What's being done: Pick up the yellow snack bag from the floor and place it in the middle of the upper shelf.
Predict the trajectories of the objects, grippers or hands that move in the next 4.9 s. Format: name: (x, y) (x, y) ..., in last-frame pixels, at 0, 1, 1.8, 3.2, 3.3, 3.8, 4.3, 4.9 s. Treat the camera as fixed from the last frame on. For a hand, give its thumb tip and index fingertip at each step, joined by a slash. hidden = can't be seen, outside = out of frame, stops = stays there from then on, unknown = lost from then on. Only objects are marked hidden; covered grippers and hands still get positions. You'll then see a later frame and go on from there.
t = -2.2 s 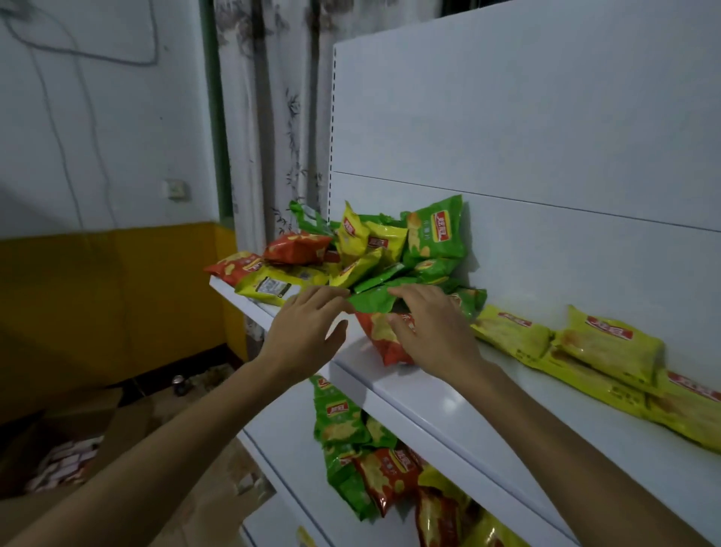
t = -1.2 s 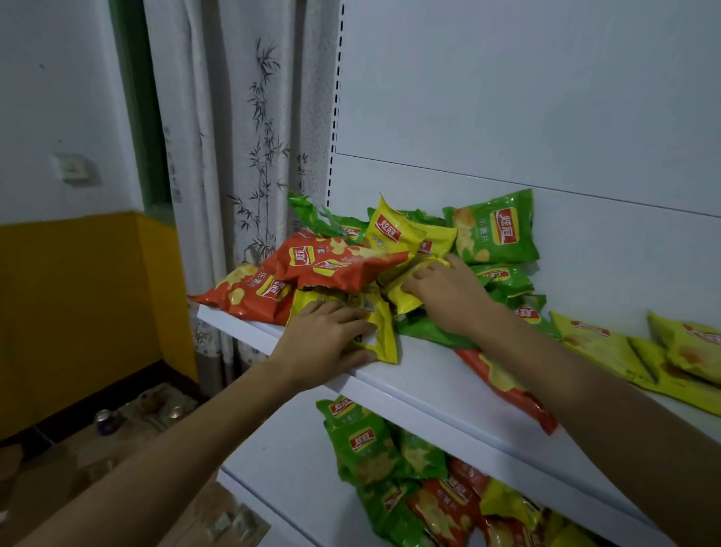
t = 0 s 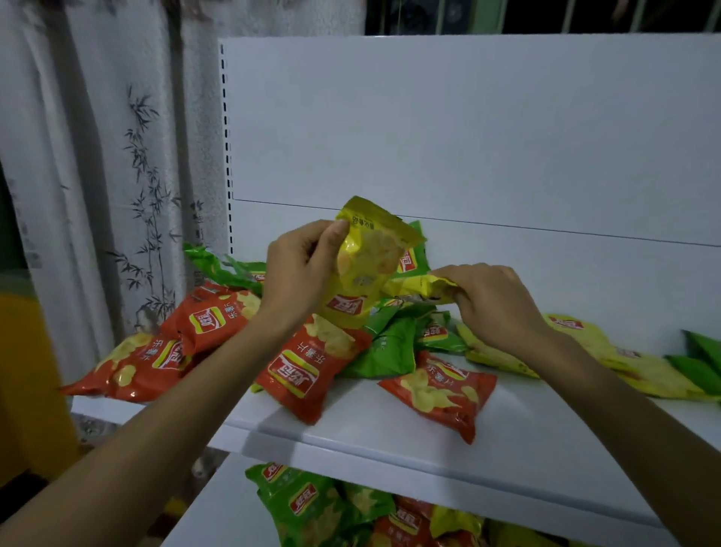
yellow snack bag: (366, 259) (397, 289) (580, 245) outside outside outside (697, 336) (681, 334)
yellow snack bag: (419, 289) (418, 315) (616, 276) (713, 357) (714, 365) outside outside (636, 351)
left hand: (340, 220)/(333, 260) (401, 259)/(382, 292) (601, 313)/(570, 251) outside/(647, 335) (700, 391)/(652, 340) (706, 399)/(684, 347) (655, 366)/(609, 328) (640, 363)/(597, 328)
right hand: (455, 289)/(426, 275) (428, 296)/(426, 285) (611, 257)/(697, 213) (698, 366)/(696, 338) (708, 369)/(687, 344) (705, 409)/(692, 368) outside (644, 323)/(640, 304)

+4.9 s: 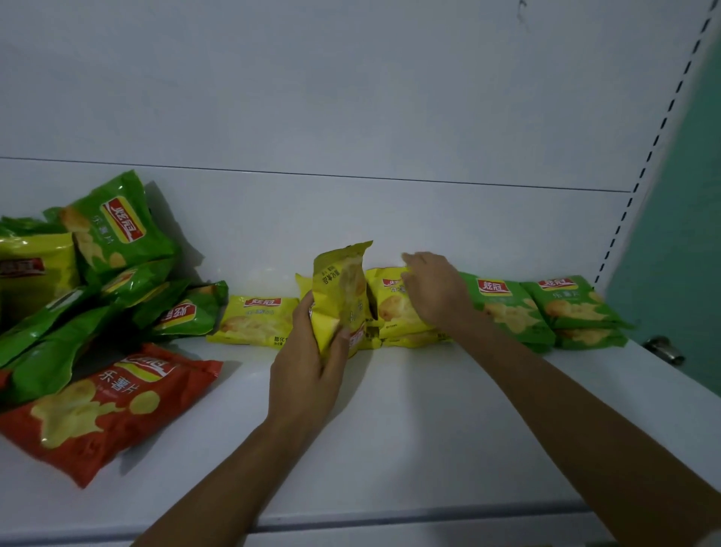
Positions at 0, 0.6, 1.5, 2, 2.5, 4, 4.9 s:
yellow snack bag: (340, 295) (343, 303) (354, 299) (334, 327) (271, 325) (246, 304) (253, 296)
yellow snack bag: (397, 301) (403, 312) (415, 304) stops
left hand: (347, 326)/(320, 289) (346, 322)/(319, 289) (321, 311)/(332, 321) (316, 330)/(288, 281) (257, 312)/(268, 310) (267, 343)/(258, 337) (280, 365)/(275, 348)
right hand: (403, 271)/(407, 250) (381, 288)/(390, 271) (410, 308)/(404, 299) (382, 339)/(385, 317) (343, 380)/(359, 305) (256, 281)/(271, 267) (296, 316)/(326, 293)

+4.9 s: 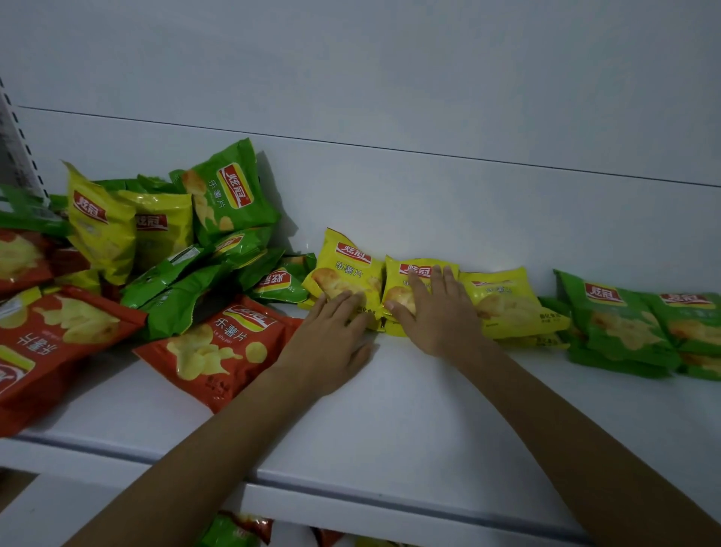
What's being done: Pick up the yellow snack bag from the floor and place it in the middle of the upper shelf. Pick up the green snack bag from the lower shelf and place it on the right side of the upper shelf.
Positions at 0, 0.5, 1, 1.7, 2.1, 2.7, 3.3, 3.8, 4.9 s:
green snack bag: (164, 275) (164, 275) (164, 275) (164, 275) (156, 273) (164, 210) (120, 186) hidden outside
green snack bag: (184, 302) (184, 302) (184, 302) (184, 302) (184, 302) (169, 271) (161, 302) outside outside
left hand: (370, 344)/(361, 325) (367, 342)/(363, 317) (311, 431)/(304, 375) (89, 381)/(86, 335) (95, 369)/(119, 320) (106, 367)/(137, 311) (177, 328)/(117, 186) outside/(598, 490) outside
right hand: (388, 298)/(413, 277) (398, 327)/(415, 286) (342, 379)/(341, 333) (175, 294)/(205, 266) (158, 255)/(203, 275) (212, 187)/(213, 198) (208, 186)/(205, 202) outside outside

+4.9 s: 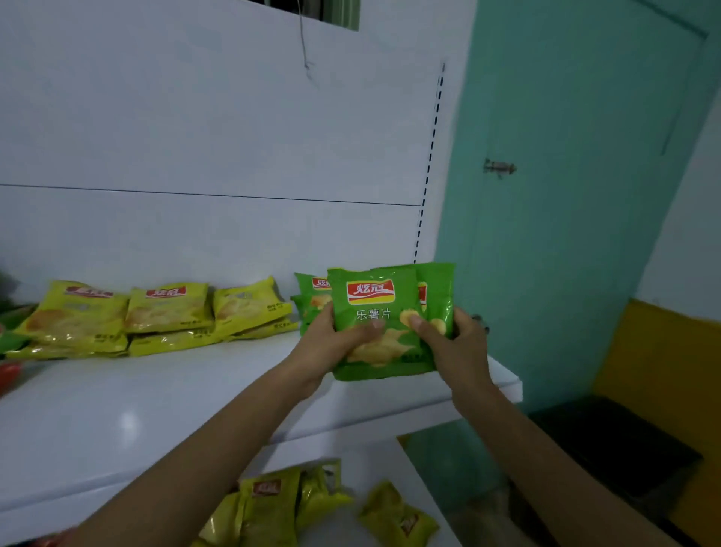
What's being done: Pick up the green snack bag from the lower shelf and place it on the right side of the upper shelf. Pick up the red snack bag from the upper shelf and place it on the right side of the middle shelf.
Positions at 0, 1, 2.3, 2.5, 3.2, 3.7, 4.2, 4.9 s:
green snack bag: (436, 302) (392, 274) (397, 268) (401, 265) (416, 263) (416, 263) hidden hidden
green snack bag: (374, 321) (339, 286) (332, 285) stops
left hand: (381, 326)/(368, 304) (347, 282)/(314, 261) (365, 318)/(344, 288) (365, 325)/(347, 278) (371, 305)/(353, 263) (337, 298)/(319, 244) outside outside
right hand: (410, 315)/(419, 316) (394, 270)/(401, 267) (376, 284)/(374, 280) (379, 283)/(379, 271) (377, 278)/(376, 263) (354, 266)/(346, 247) outside outside

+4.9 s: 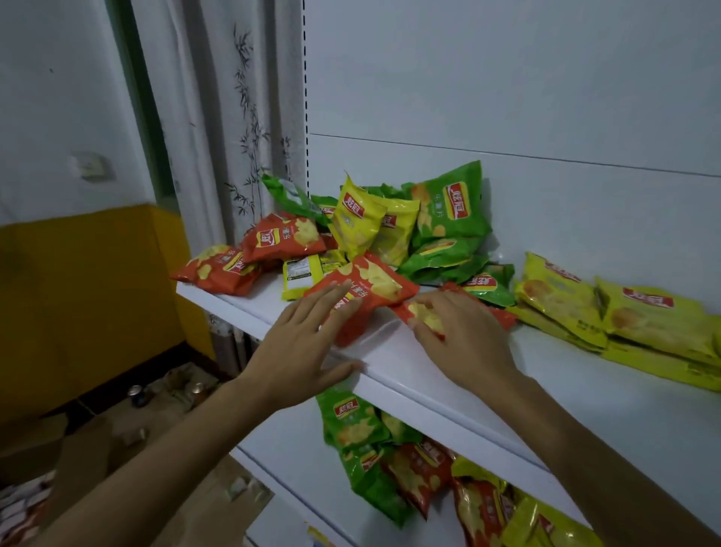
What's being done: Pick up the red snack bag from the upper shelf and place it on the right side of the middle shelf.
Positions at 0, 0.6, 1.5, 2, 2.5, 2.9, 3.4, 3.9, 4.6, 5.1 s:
red snack bag: (219, 271) (219, 271) (244, 270) (241, 269) (222, 272) (212, 275) (175, 270) (144, 415) outside outside
red snack bag: (283, 238) (283, 238) (273, 229) (248, 239) (238, 252) (225, 253) (207, 253) (161, 332) hidden hidden
red snack bag: (360, 291) (332, 300) (343, 298) (343, 298) (343, 298) (343, 298) (343, 298) (343, 298) (343, 298) hidden
left hand: (364, 356)/(358, 298) (305, 284)/(315, 249) (227, 267)/(261, 253) (236, 263)/(259, 253) (221, 279)/(240, 255) (209, 287)/(232, 259) (178, 284)/(209, 259) (163, 365)/(207, 392) outside outside
right hand: (415, 320)/(420, 304) (310, 267)/(323, 265) (280, 244)/(285, 223) (256, 259)/(255, 228) (237, 274)/(247, 244) (211, 285)/(234, 252) (211, 274)/(219, 245) (130, 379)/(186, 323) unknown

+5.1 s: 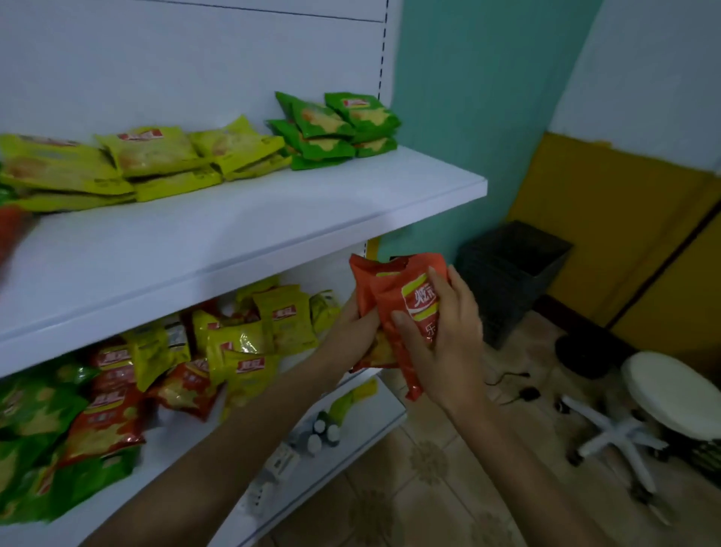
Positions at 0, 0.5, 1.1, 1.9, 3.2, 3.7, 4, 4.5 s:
red snack bag: (370, 305) (403, 287) (369, 327) (365, 309) (322, 266) (334, 268) stops
red snack bag: (415, 312) (451, 285) (411, 312) (398, 293) (354, 255) stops
yellow snack bag: hidden hidden (407, 301) (333, 348) (333, 348) (333, 348) (336, 345) (360, 335)
yellow snack bag: (324, 312) (324, 312) (324, 312) (324, 312) (324, 312) (324, 312) (322, 291) (328, 293)
left hand: (397, 292)/(404, 283) (453, 306)/(431, 271) (420, 324)/(389, 314) (391, 298)/(372, 303) (320, 271)/(300, 265) (327, 272)/(307, 261) (325, 309)/(317, 287) (327, 311)/(322, 282)
right hand: (399, 306)/(429, 266) (456, 272)/(455, 255) (425, 291)/(418, 299) (402, 305)/(391, 303) (356, 260)/(356, 254) (369, 276)/(373, 269) (362, 328)/(355, 306) (389, 320)/(377, 320)

